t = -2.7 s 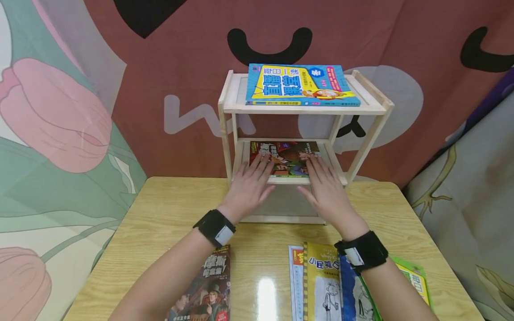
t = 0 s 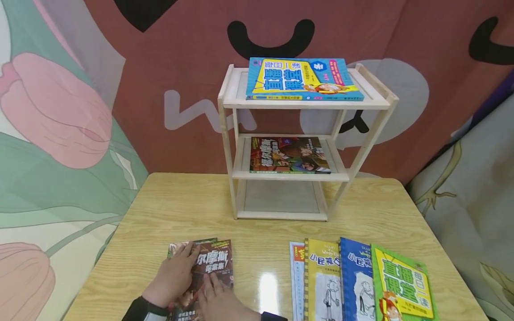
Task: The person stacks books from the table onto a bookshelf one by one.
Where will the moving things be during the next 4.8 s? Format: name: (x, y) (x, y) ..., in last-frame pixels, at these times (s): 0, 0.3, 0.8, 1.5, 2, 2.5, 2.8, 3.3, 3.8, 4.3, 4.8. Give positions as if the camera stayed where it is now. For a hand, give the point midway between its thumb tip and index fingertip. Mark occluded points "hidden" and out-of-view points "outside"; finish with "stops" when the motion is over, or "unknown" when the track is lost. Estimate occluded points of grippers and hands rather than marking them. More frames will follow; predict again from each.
dark red Sherlock Holmes book: (204, 283) (208, 279) (214, 272) (219, 268) (228, 263) (232, 256) (233, 254) (235, 254) (246, 259) (255, 262) (266, 246)
left hand: (195, 259) (193, 267) (200, 264) (204, 260) (216, 262) (216, 253) (216, 253) (217, 263) (223, 276) (245, 270) (251, 250)
right hand: (198, 306) (209, 303) (220, 288) (229, 273) (236, 264) (240, 266) (243, 272) (253, 261) (269, 262) (283, 260) (294, 245)

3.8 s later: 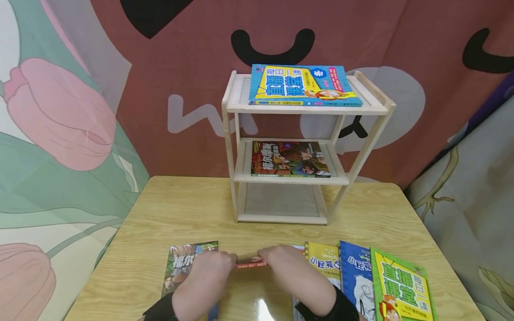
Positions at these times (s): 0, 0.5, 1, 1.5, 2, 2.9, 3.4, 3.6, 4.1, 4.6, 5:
dark red Sherlock Holmes book: (247, 260) (257, 263) (268, 246) (278, 225) (291, 205) (306, 180) (301, 176) (299, 177) (294, 175) stops
left hand: (224, 277) (246, 271) (253, 251) (260, 230) (271, 213) (284, 196) (283, 187) (283, 184) (280, 183) (279, 185) (286, 189)
right hand: (270, 264) (283, 262) (295, 246) (307, 230) (325, 216) (331, 197) (330, 187) (327, 184) (318, 182) (313, 184) (303, 190)

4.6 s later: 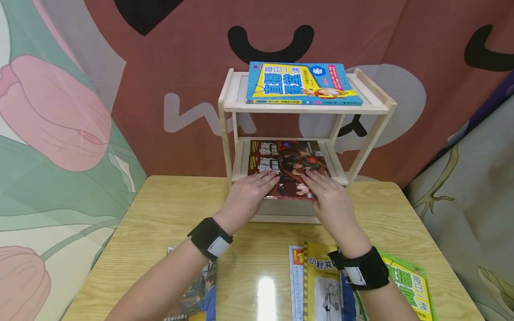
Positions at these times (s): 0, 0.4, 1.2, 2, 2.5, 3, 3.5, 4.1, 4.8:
dark red Sherlock Holmes book: (290, 175) (290, 174) (287, 162) (286, 157) stops
left hand: (277, 185) (285, 189) (282, 175) (281, 168) (279, 168) (277, 168) (274, 174) (266, 202) (219, 253)
right hand: (312, 184) (302, 190) (299, 176) (296, 168) (297, 168) (298, 168) (297, 174) (285, 194) (241, 259)

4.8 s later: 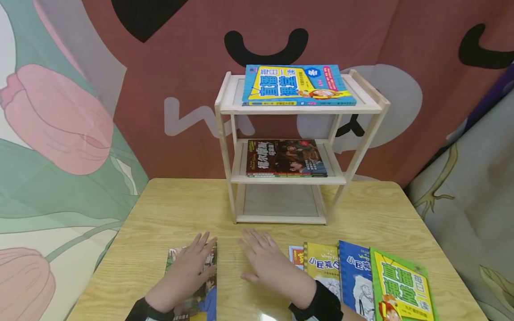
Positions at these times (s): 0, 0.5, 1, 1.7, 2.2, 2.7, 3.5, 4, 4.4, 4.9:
green and blue Sherlock Holmes book: (190, 286) (190, 287) (190, 287) (192, 285) (216, 282) (225, 276) (225, 277) (226, 276) (226, 273) (228, 272)
left hand: (218, 253) (186, 268) (184, 276) (186, 279) (196, 284) (206, 295) (211, 300) (215, 296) (215, 286) (214, 282)
right hand: (240, 259) (210, 298) (183, 315) (182, 316) (207, 310) (225, 304) (242, 291) (239, 295) (239, 296) (242, 291)

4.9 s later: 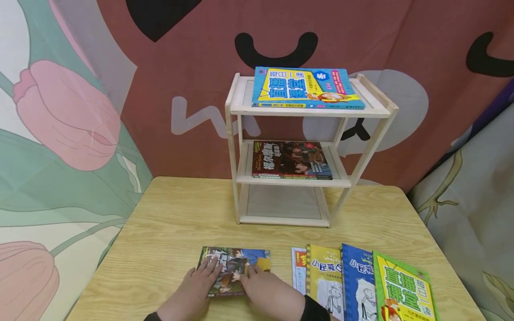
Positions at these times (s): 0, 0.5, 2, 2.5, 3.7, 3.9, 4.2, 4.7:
green and blue Sherlock Holmes book: (233, 271) (237, 268) (262, 234) (279, 209) (313, 160) (316, 156) (314, 159) (308, 159)
left hand: (217, 281) (219, 279) (244, 240) (260, 217) (290, 174) (292, 170) (290, 171) (287, 167)
right hand: (245, 291) (257, 278) (293, 240) (313, 219) (352, 174) (355, 171) (350, 171) (339, 167)

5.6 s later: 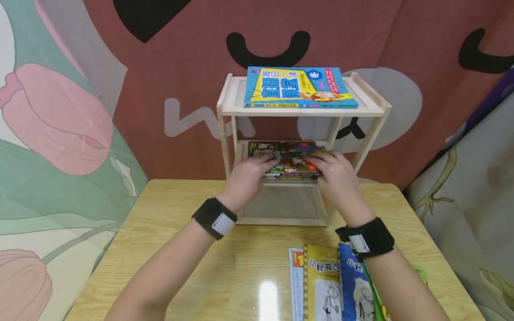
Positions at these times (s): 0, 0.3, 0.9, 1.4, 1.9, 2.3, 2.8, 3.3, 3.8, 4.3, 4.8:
left hand: (274, 165) (278, 173) (278, 173) (276, 167) (275, 166) (275, 166) (277, 168) (300, 202) (324, 251) (333, 278) (332, 285)
right hand: (319, 164) (317, 168) (305, 174) (301, 168) (302, 168) (302, 168) (304, 169) (311, 188) (332, 226) (350, 265) (353, 285)

